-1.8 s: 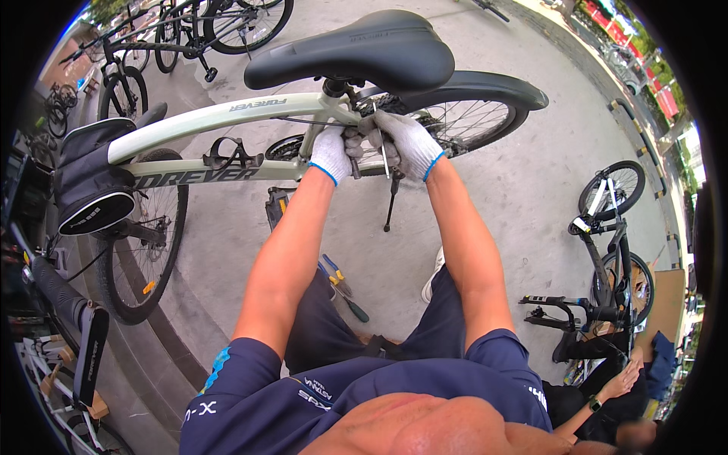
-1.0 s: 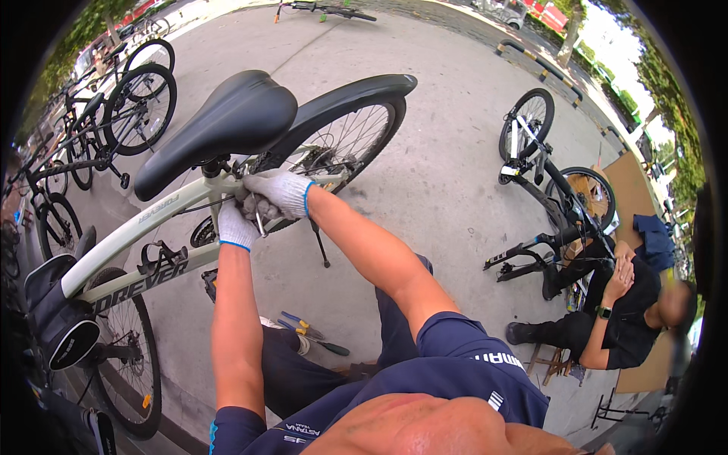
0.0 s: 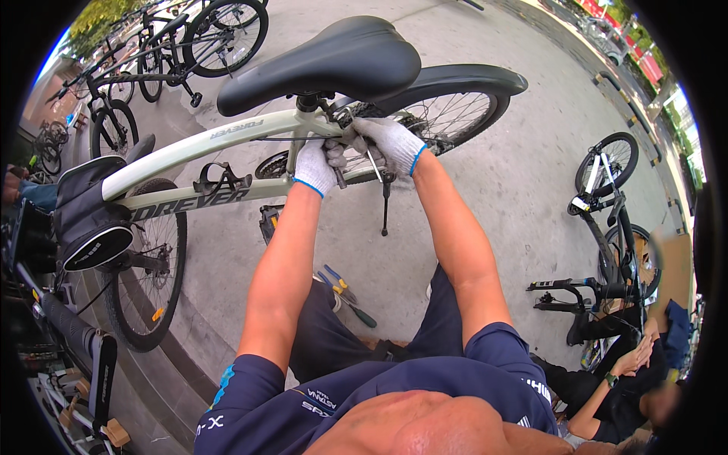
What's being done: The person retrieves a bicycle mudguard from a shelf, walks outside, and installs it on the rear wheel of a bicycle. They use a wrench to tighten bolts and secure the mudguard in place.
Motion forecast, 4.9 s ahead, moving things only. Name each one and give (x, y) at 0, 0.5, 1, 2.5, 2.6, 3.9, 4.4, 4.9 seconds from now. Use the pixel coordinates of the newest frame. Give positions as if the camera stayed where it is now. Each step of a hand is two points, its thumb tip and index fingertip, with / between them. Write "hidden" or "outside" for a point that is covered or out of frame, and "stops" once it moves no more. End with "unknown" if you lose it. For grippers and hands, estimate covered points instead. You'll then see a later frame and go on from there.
long silver hex key: (373, 163) (380, 162) (346, 160) (385, 160) (386, 160) (370, 161) (374, 163) (364, 150)
right hand: (355, 122)/(347, 140) (356, 126)/(353, 143) (349, 115)/(337, 128) (360, 123)/(362, 142) (360, 124)/(363, 143) (354, 115)/(348, 133) (354, 120)/(350, 141) (359, 135)/(354, 153)

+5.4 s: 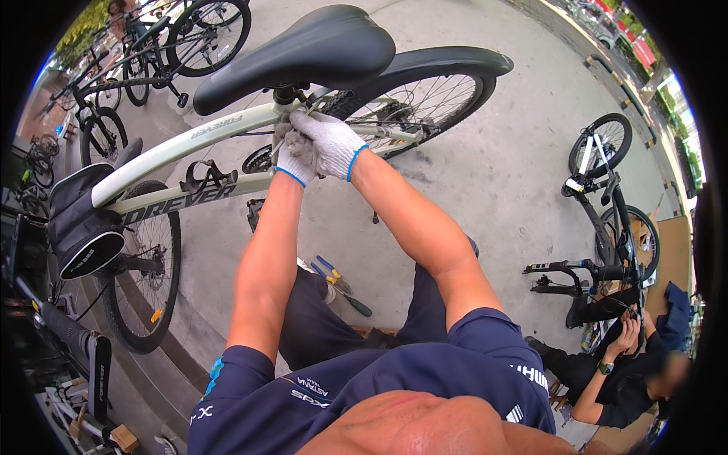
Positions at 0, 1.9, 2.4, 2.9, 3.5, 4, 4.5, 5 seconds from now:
long silver hex key: hidden outside outside outside (360, 131) (344, 113) (342, 111) (329, 113)
black rear mudguard: (444, 60) (440, 33) (445, 39) (448, 44) stops
left hand: (288, 122)/(304, 110) outside outside outside (341, 139)/(345, 153) (305, 125)/(312, 130) (307, 125)/(311, 128) (305, 125)/(307, 134)
right hand: (295, 111)/(287, 117) (295, 96)/(295, 98) (302, 99)/(300, 100) (340, 96)/(332, 98) (377, 143)/(376, 138) (354, 121)/(348, 130) (353, 118)/(348, 131) (338, 127)/(333, 143)

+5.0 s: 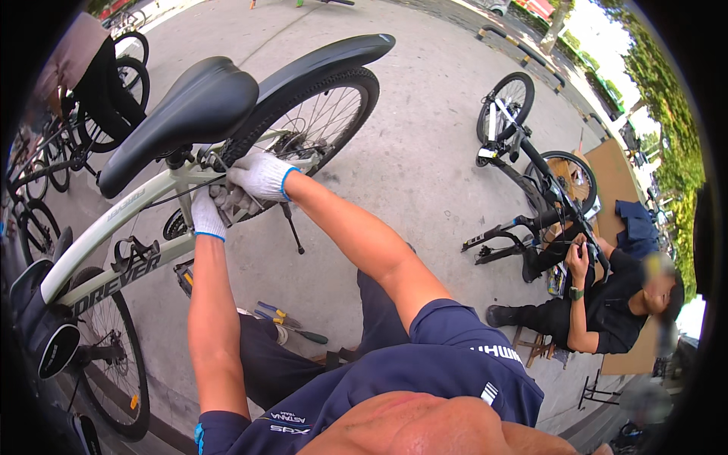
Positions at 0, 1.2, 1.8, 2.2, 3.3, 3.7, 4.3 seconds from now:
long silver hex key: (222, 164) (236, 200) (231, 164) (235, 173) (230, 169) (243, 185) (227, 164)
right hand: (232, 175)/(233, 191) (221, 172)/(217, 191) (233, 166)/(242, 180) (239, 184)/(251, 199) (226, 165)/(224, 182) (229, 169)/(232, 187) (235, 171)/(241, 183)

